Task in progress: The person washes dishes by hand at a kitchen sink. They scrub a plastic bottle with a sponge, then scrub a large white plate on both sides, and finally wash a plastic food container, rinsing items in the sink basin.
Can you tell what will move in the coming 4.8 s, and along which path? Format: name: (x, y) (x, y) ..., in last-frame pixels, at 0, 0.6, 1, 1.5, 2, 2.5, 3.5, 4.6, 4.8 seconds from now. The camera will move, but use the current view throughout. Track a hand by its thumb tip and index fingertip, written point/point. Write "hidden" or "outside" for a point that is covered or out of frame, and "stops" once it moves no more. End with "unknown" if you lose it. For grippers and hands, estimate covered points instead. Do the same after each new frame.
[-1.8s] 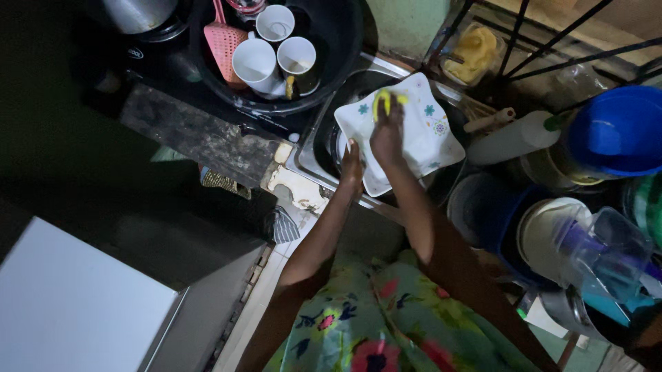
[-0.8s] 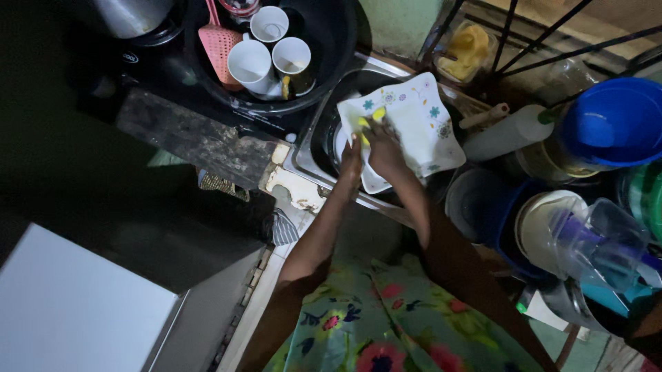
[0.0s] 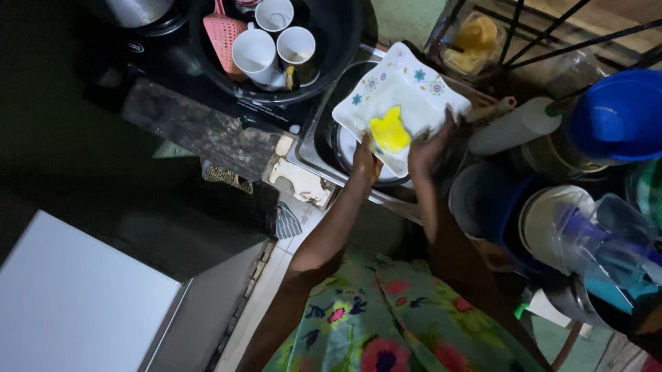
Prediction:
square white floral plate: (400, 107) (399, 119) (393, 135) (413, 136) (403, 127) (404, 124) (414, 128) (412, 121) (406, 114)
yellow and green sponge: (390, 129) (397, 138) (389, 149) (386, 138) (382, 126) (409, 99) (370, 112) (372, 112) (365, 121)
left hand: (364, 134)/(374, 128) (355, 127)/(361, 127) (352, 135)/(362, 139) (364, 143)/(365, 142) (357, 132)/(361, 131) (359, 131)/(359, 127) (357, 118)/(368, 115) (359, 116)/(366, 114) (348, 112)/(371, 115)
right hand: (427, 132)/(447, 108) (435, 119)/(445, 98) (398, 147)/(401, 127) (381, 127)/(386, 117) (377, 139)/(386, 115) (395, 107)/(407, 91) (366, 121)/(367, 101) (374, 128)/(373, 108) (368, 134)/(368, 115)

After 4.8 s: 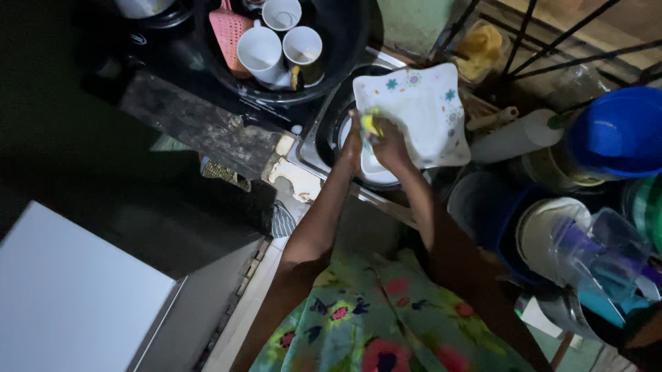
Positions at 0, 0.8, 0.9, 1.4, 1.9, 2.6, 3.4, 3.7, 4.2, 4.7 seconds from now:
square white floral plate: (411, 118) (413, 129) (416, 130) (414, 127) (414, 115) (414, 114) (411, 114) (400, 105) (395, 121) (405, 138)
yellow and green sponge: (369, 123) (369, 124) (371, 110) (374, 110) (422, 88) (427, 91) (410, 111) (385, 130) (389, 141) (395, 152)
left hand: (353, 114)/(375, 118) (353, 118)/(371, 119) (359, 121)/(369, 121) (360, 118)/(367, 118) (368, 123)/(368, 118) (367, 120)/(368, 115) (367, 125)/(368, 121) (363, 126)/(366, 122) (366, 138)/(362, 134) (364, 124)/(373, 127)
right hand: (372, 137)/(373, 117) (376, 134)/(366, 118) (378, 126)/(369, 110) (376, 131)/(372, 113) (408, 106)/(412, 85) (410, 107)/(421, 89) (406, 129)/(403, 116) (402, 132)/(401, 117) (440, 114)/(447, 103) (442, 104)/(441, 89)

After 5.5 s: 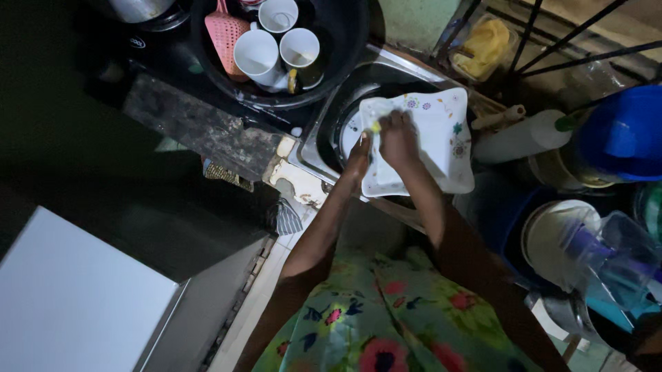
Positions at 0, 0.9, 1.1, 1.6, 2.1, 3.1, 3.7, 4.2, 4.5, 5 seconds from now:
square white floral plate: (417, 143) (427, 141) (426, 136) (417, 132) (419, 139) (414, 118) (423, 130) (413, 125) (417, 119) (409, 120)
yellow and green sponge: (378, 126) (383, 89) (398, 96) (408, 108) (391, 131) (417, 114) (385, 109) (431, 98) (387, 113) (380, 141)
left hand: (365, 135)/(371, 134) (383, 146)/(376, 126) (383, 143)/(376, 130) (374, 125)/(369, 119) (370, 127)/(375, 126) (369, 124)/(369, 118) (373, 130)/(377, 127) (368, 127)/(367, 122) (368, 121)/(374, 119) (361, 113)/(361, 119)
right hand: (386, 137)/(383, 126) (388, 103)/(383, 85) (399, 103)/(410, 78) (401, 123)/(406, 112) (385, 144)/(386, 140) (405, 127)/(416, 115) (380, 123)/(385, 110) (419, 110)/(425, 98) (379, 137)/(382, 114) (381, 152)/(379, 137)

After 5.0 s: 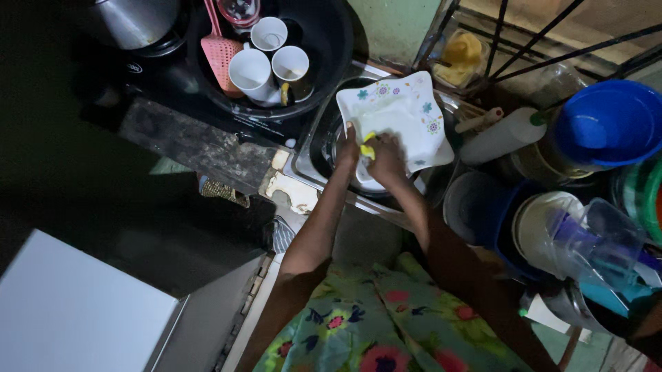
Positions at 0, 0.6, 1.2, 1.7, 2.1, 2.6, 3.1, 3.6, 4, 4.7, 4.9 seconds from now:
square white floral plate: (395, 127) (381, 158) (383, 137) (376, 135) (377, 138) (377, 141) (385, 135) (395, 131) (394, 133) (390, 137) (392, 128)
yellow and green sponge: (368, 148) (379, 133) (370, 119) (369, 106) (372, 99) (398, 90) (411, 81) (404, 86) (381, 98) (432, 69) (448, 58)
left hand: (349, 123)/(349, 130) (354, 120)/(344, 121) (354, 119)/(359, 127) (347, 122)/(355, 138) (350, 113)/(358, 132) (347, 117)/(353, 133) (340, 119)/(353, 128) (352, 124)/(346, 123) (355, 104)/(361, 126) (342, 110)/(351, 135) (334, 117)/(345, 120)
right hand: (370, 159)/(368, 144) (373, 160)/(374, 128) (364, 120)/(372, 103) (370, 109)/(373, 105) (376, 107)/(382, 94) (393, 99)/(403, 90) (406, 87)/(421, 81) (397, 79)/(409, 85) (381, 103)/(398, 88) (429, 66)/(440, 65) (436, 51)/(438, 58)

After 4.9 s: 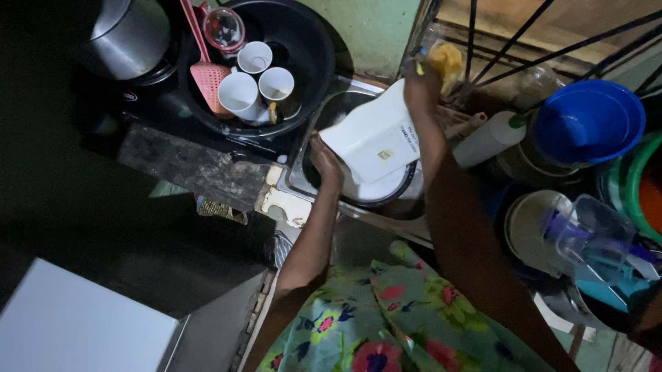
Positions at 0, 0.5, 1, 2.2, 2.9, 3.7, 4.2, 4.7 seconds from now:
square white floral plate: (372, 136) (382, 126) (373, 137) (349, 159) (371, 168) (368, 152) (368, 146) (373, 139)
yellow and green sponge: (419, 67) (359, 114) (383, 101) (376, 193) (372, 148) (355, 144) (350, 138) (393, 94)
left hand: (316, 129)/(327, 132) (355, 115)/(353, 121) (322, 131)/(338, 134) (324, 157)/(326, 168) (329, 168)/(342, 169) (324, 152)/(339, 155) (330, 140)/(346, 150) (339, 129)/(346, 150)
right hand: (407, 62)/(410, 68) (357, 111)/(363, 99) (369, 108)/(381, 89) (369, 188)/(373, 181) (362, 147)/(370, 138) (352, 147)/(355, 128) (339, 147)/(338, 129) (400, 86)/(401, 83)

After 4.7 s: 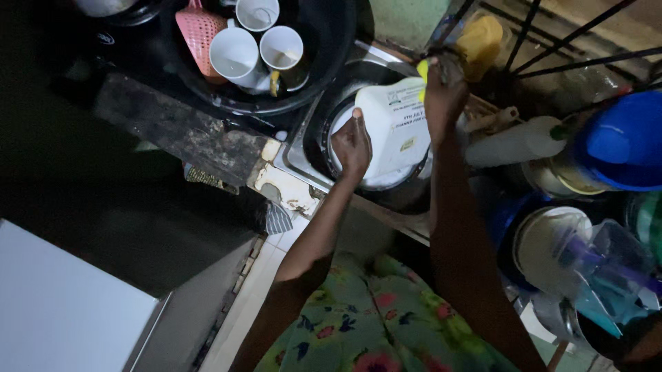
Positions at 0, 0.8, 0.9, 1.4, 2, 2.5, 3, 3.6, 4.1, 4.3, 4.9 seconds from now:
square white floral plate: (395, 126) (385, 89) (385, 88) (400, 111) (399, 133) (381, 92) (390, 104) (387, 127) (406, 125) (409, 126) (401, 124)
yellow and green sponge: (426, 72) (404, 126) (396, 130) (370, 101) (443, 72) (437, 87) (387, 117) (433, 77) (364, 105) (373, 96) (370, 120)
left hand: (358, 111)/(362, 134) (331, 98)/(349, 94) (334, 98)/(351, 100) (355, 109)/(361, 120) (363, 118)/(366, 139) (318, 101)/(338, 106) (339, 103)/(354, 114) (349, 116)/(350, 142) (361, 118)/(366, 127) (362, 119)/(366, 134) (354, 113)/(363, 126)
right hand: (436, 64)/(437, 60) (403, 126)/(427, 108) (389, 128)/(416, 106) (358, 102)/(373, 80) (437, 59)/(442, 60) (453, 74)/(438, 81) (370, 115)/(393, 86) (423, 75)/(440, 58) (353, 103)/(367, 91) (359, 88)/(377, 89) (358, 113)/(371, 92)

